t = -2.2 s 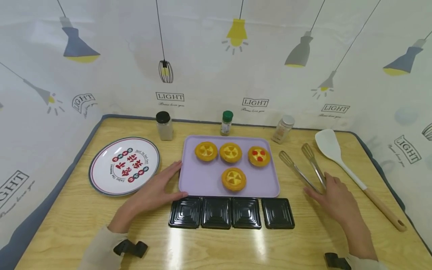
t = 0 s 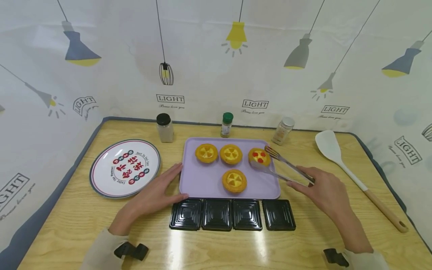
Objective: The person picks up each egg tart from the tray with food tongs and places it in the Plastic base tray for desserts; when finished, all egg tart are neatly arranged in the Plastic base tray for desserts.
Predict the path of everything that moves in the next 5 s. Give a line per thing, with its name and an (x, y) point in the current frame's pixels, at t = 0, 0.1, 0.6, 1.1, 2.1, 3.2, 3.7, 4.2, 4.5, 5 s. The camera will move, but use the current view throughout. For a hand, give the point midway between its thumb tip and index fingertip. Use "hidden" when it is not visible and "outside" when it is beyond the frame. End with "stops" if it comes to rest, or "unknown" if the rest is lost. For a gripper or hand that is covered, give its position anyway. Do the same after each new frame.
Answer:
metal food tongs: (283, 167) (283, 166) (283, 167) (282, 166) (222, 208) (232, 195) (269, 183) (264, 189) stops
egg tart with red topping: (259, 158) (259, 158) (259, 158) (259, 157) (189, 204) (186, 212) stops
right hand: (289, 175) (289, 174) (289, 174) (288, 173) (233, 208) (240, 197) (273, 187) (270, 192) stops

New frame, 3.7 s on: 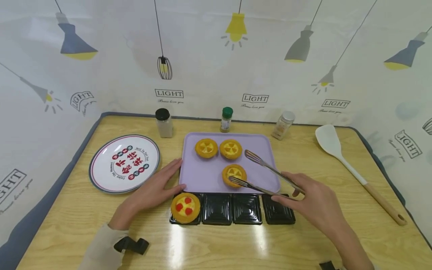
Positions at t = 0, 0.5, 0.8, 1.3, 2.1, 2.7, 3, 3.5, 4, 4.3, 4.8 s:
metal food tongs: (269, 178) (264, 184) (263, 185) (263, 185) (254, 208) (254, 205) (260, 171) (257, 156) (254, 158) stops
yellow egg tart: (234, 176) (234, 176) (234, 176) (234, 175) (217, 205) stops
right hand: (273, 183) (270, 187) (270, 187) (270, 187) (261, 207) (263, 202) (267, 175) (262, 161) stops

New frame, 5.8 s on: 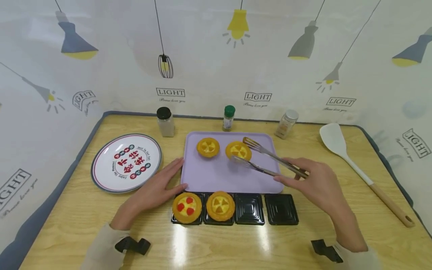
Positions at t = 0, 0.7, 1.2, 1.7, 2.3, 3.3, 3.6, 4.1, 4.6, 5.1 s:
metal food tongs: (271, 162) (293, 203) (292, 211) (291, 211) (284, 184) (234, 150) (234, 151) (233, 151) (238, 150) (298, 170)
yellow egg tart: (238, 152) (251, 195) (250, 203) stops
yellow egg tart: (208, 148) (208, 148) (208, 148) (208, 148) (208, 148) (208, 148) (208, 148) (208, 148) (211, 145) (256, 160)
right hand: (276, 168) (299, 204) (297, 211) (296, 211) (289, 186) (241, 154) (240, 154) (240, 154) (247, 154) (303, 175)

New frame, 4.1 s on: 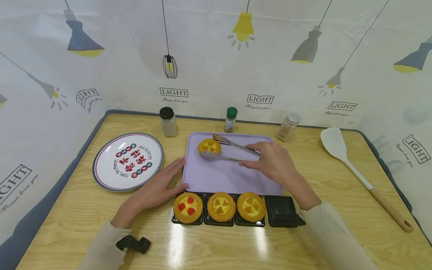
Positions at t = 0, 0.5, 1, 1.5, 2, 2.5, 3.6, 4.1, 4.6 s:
metal food tongs: (235, 152) (240, 152) (300, 173) (334, 216) (330, 221) (340, 181) (313, 170) stops
yellow egg tart: (209, 149) (212, 146) (258, 161) (286, 201) (284, 208) stops
right hand: (242, 155) (248, 156) (305, 177) (339, 214) (335, 221) (344, 188) (318, 178) stops

